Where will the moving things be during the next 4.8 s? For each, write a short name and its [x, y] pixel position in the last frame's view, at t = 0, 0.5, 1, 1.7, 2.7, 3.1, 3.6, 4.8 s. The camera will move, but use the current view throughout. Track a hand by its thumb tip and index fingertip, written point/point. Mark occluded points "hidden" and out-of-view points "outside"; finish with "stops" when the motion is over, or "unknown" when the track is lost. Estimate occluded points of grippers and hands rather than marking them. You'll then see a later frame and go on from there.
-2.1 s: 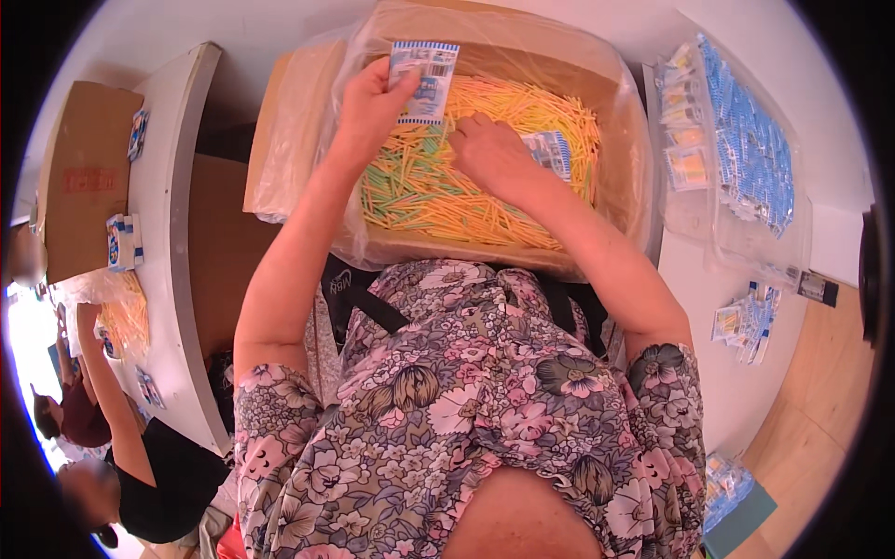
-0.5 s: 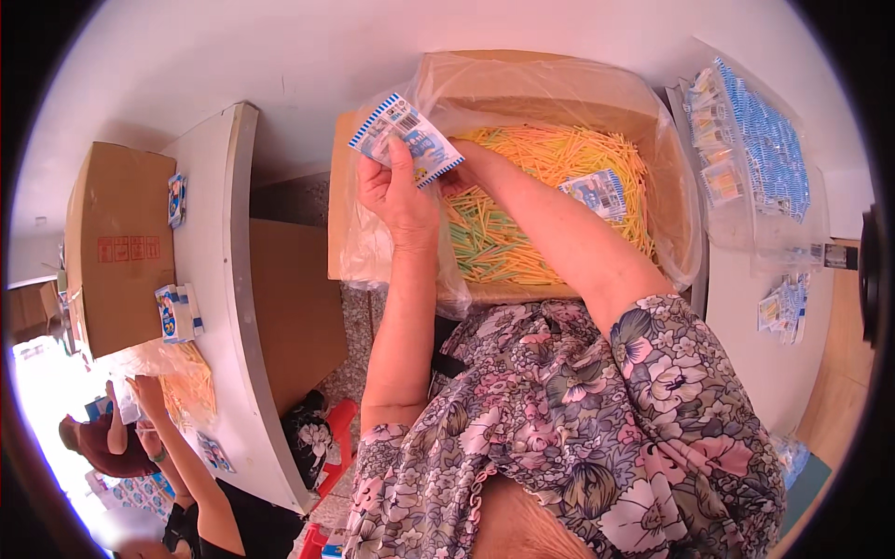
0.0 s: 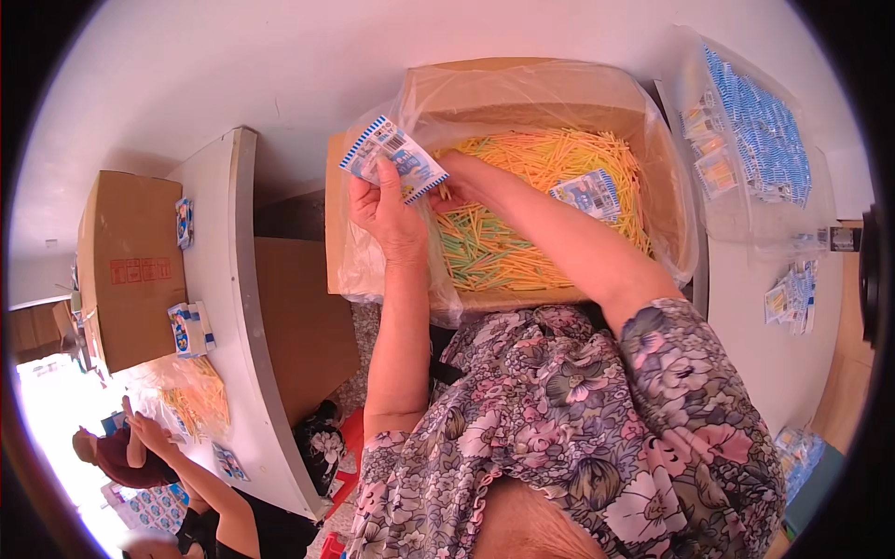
blue and white plastic pouch: [393, 159] [413, 161] [577, 203] [635, 229] [613, 201] [625, 208] [633, 236] [776, 294]
bunch of yellow sticks: [443, 190] [482, 161] [633, 148] [635, 171] [661, 185] [644, 183] [623, 240] [775, 284]
left hand: [382, 159]/[382, 149] [386, 160]/[385, 149] [543, 182]/[547, 181] [614, 215]/[618, 210] [592, 198]/[593, 193] [603, 211]/[608, 201] [609, 212]/[613, 208] [594, 174]/[598, 174]
right hand: [413, 170]/[415, 180] [458, 133]/[457, 140] [618, 117]/[600, 129] [613, 165]/[589, 144] [649, 148]/[658, 164] [620, 155]/[636, 167] [638, 228]/[645, 211] [704, 259]/[715, 237]

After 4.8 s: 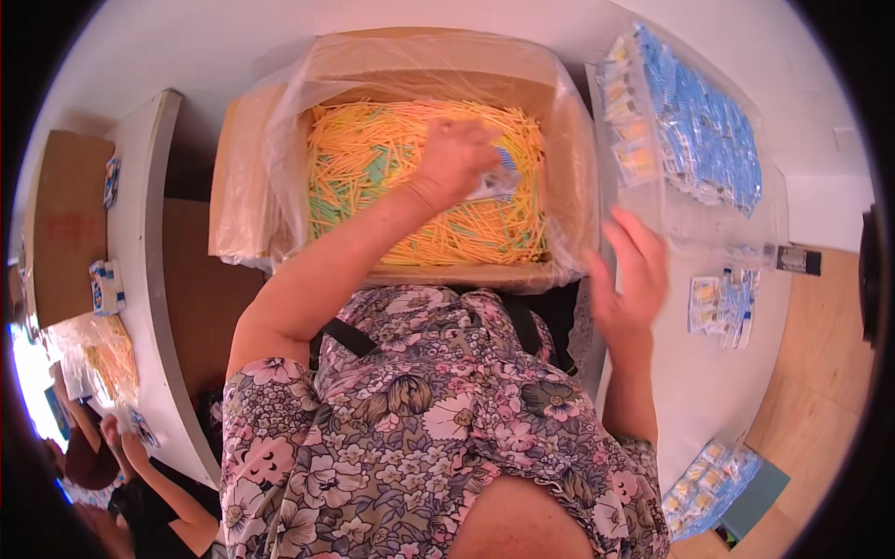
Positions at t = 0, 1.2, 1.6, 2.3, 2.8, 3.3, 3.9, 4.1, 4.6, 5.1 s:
blue and white plastic pouch: [492, 173] [365, 206] [365, 207] [378, 205] [382, 198] [467, 164] [490, 175] [492, 175] [495, 172] [494, 165]
bunch of yellow sticks: hidden hidden [338, 125] [370, 113] [422, 127] [539, 155] [553, 170] [560, 166] [558, 156] [538, 140]
left hand: [488, 148]/[493, 148] [388, 212]/[391, 211] [381, 211]/[382, 212] [388, 211]/[388, 205] [384, 201]/[385, 199] [452, 160]/[456, 165] [477, 170]/[475, 182] [476, 167]/[476, 180] [480, 174]/[481, 169] [487, 175]/[488, 168]
right hand: [601, 248]/[616, 223] [346, 100]/[334, 84] [367, 140]/[369, 142] [362, 104]/[359, 112] [407, 119]/[413, 139] [536, 129]/[501, 121] [546, 153]/[535, 165] [559, 147]/[546, 168] [536, 137]/[538, 157] [523, 121]/[515, 144]

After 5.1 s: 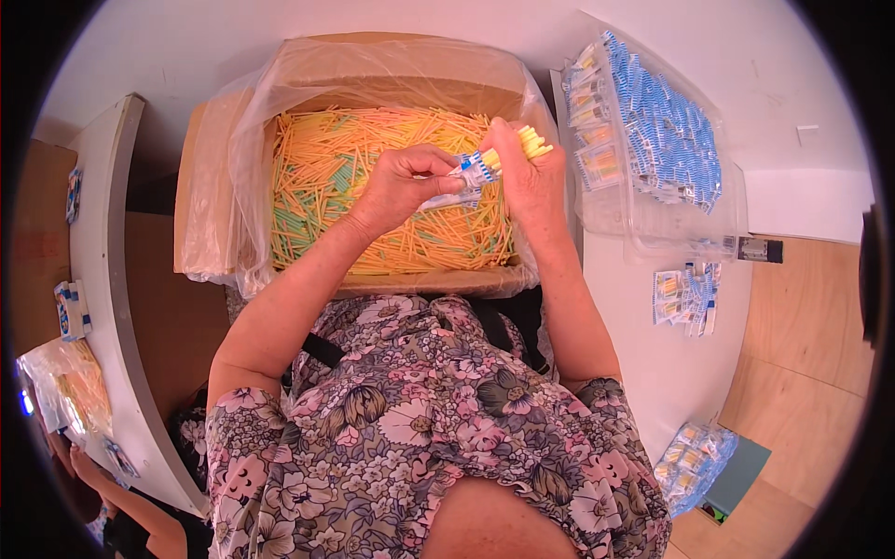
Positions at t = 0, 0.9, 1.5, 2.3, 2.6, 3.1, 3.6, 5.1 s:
blue and white plastic pouch: [470, 173] [480, 229] [475, 183] [470, 185] [515, 255] [667, 291] stops
blue and white plastic pouch: [451, 173] [451, 173] [451, 173] [451, 173] [451, 173] [450, 183] [468, 201] hidden
bunch of yellow sticks: [515, 150] [466, 196] [466, 196] [466, 196] [503, 256] [665, 294] stops
left hand: [456, 182]/[457, 175] [461, 224]/[461, 218] [449, 187]/[455, 178] [456, 191]/[465, 184] [449, 208]/[457, 201] [444, 176]/[434, 157] [463, 201]/[463, 189] [329, 207]/[335, 199]
right hand: [497, 130]/[487, 152] [454, 167]/[461, 163] [482, 237]/[490, 232] [496, 166]/[510, 155] [525, 260]/[535, 244] [675, 285]/[685, 283] [515, 222]/[528, 204] [363, 163]/[369, 164]

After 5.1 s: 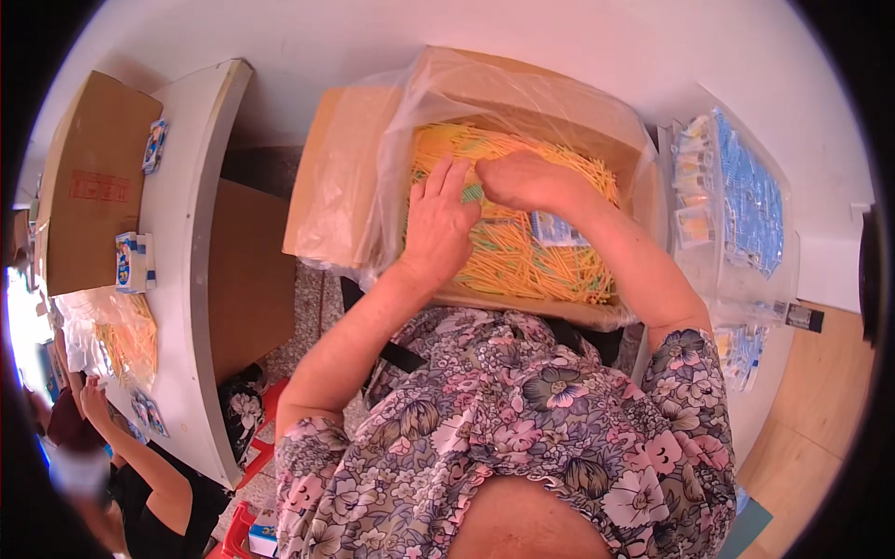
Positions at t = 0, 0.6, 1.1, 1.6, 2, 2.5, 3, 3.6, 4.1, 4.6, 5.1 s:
blue and white plastic pouch: hidden [561, 257] [569, 225] [570, 228] [579, 243] [724, 343] stops
blue and white plastic pouch: [559, 228] [559, 228] [559, 228] [559, 228] [559, 228] [559, 228] [562, 217] [500, 249] [515, 247] [494, 221] [543, 265]
bunch of yellow sticks: hidden [549, 211] [562, 269] [593, 219] [561, 241] [722, 343] stops
bunch of yellow sticks: hidden hidden hidden hidden hidden hidden hidden hidden hidden [461, 161] [547, 208]
left hand: [461, 221]/[469, 215] [532, 253]/[546, 240] [545, 229]/[548, 227] [548, 233]/[554, 226] [556, 239]/[563, 233] [553, 215]/[549, 188] [553, 186]/[553, 185] [487, 238]/[480, 236] [488, 241]/[488, 238] [467, 220]/[473, 212] [532, 252]/[530, 248]
right hand: [495, 185]/[497, 187] [543, 214]/[545, 217] [564, 272]/[571, 272] [589, 199]/[597, 210] [583, 251]/[597, 236] [733, 338]/[738, 334] [701, 321]/[710, 316] [469, 163]/[475, 163] [419, 116]/[414, 101] [487, 171]/[488, 169] [538, 223]/[538, 224]

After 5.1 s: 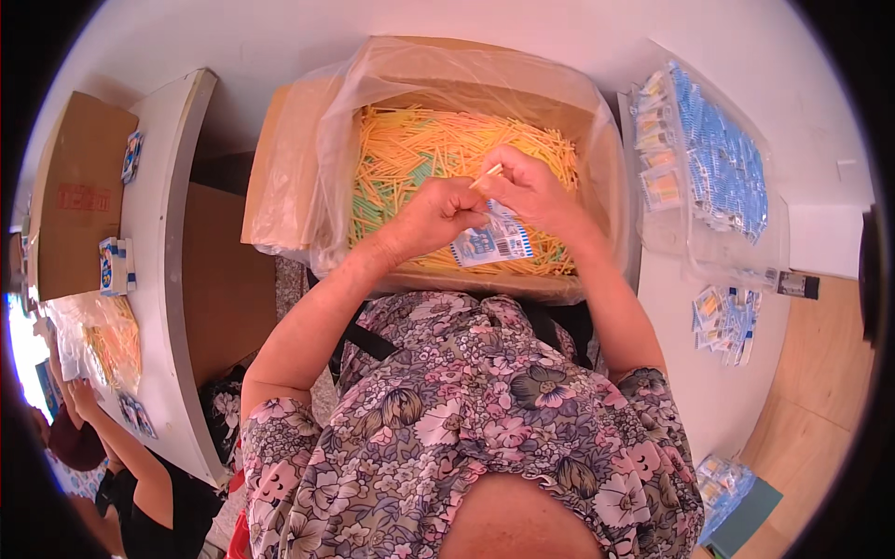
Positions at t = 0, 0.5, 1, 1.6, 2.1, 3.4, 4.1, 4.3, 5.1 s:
blue and white plastic pouch: [491, 236] [516, 212] [510, 216] [511, 204] [519, 218] [694, 310] [703, 310] stops
blue and white plastic pouch: [524, 182] [524, 182] [524, 182] [524, 182] [524, 182] [499, 185] [521, 188] [494, 193] [435, 213]
bunch of yellow sticks: [487, 176] [577, 228] [543, 236] [581, 202] [555, 194] [695, 312] [703, 309] stops
left hand: [479, 224]/[476, 220] [507, 202]/[506, 207] [510, 205]/[518, 201] [505, 204]/[508, 205] [514, 226]/[520, 216] [476, 186]/[480, 159] [510, 198]/[507, 180] [485, 201]/[478, 202] [430, 224]/[420, 221]
right hand: [477, 191]/[480, 193] [570, 198]/[576, 214] [535, 217]/[542, 223] [578, 166]/[582, 179] [550, 165]/[554, 176] [717, 315]/[722, 308] [566, 211]/[577, 195] [511, 182]/[510, 184] [374, 136]/[373, 121]

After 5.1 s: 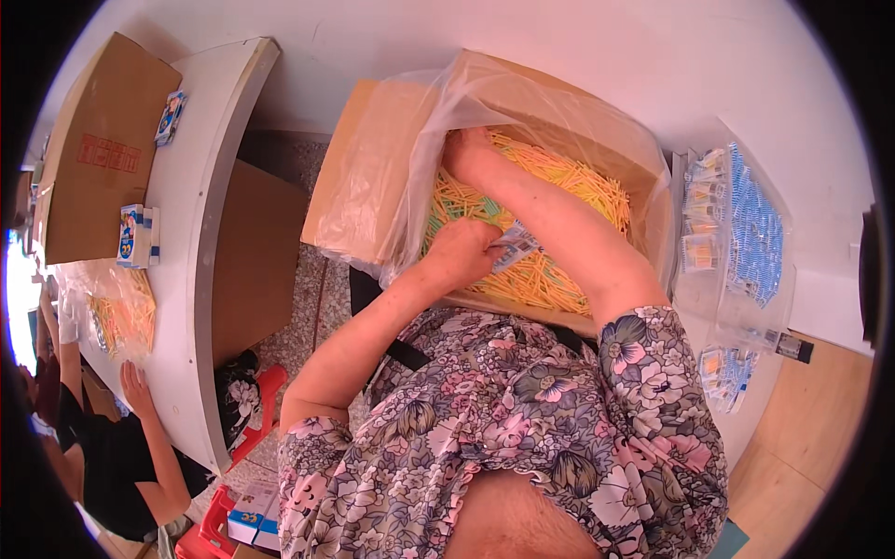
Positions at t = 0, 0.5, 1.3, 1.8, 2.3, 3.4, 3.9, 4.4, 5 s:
blue and white plastic pouch: [512, 246] [521, 234] [572, 269] [547, 240] [550, 242] [564, 247] [571, 248] [572, 248] [570, 260]
bunch of yellow sticks: hidden [498, 167] [561, 226] [528, 192] [537, 201] [614, 272] [597, 236] stops
left hand: [500, 253]/[490, 248] [498, 235]/[500, 232] [548, 260]/[555, 253] [524, 231]/[533, 223] [528, 236]/[542, 229] [545, 243]/[545, 239] [550, 248]/[555, 240] [551, 250]/[553, 245] [551, 241]/[553, 244]
right hand: [445, 146]/[444, 130] [519, 184]/[518, 181] [575, 236]/[575, 243] [544, 159]/[538, 165] [553, 179]/[541, 192] [615, 243]/[615, 252] [597, 215]/[599, 223] [595, 212]/[597, 218] [578, 228]/[588, 221]

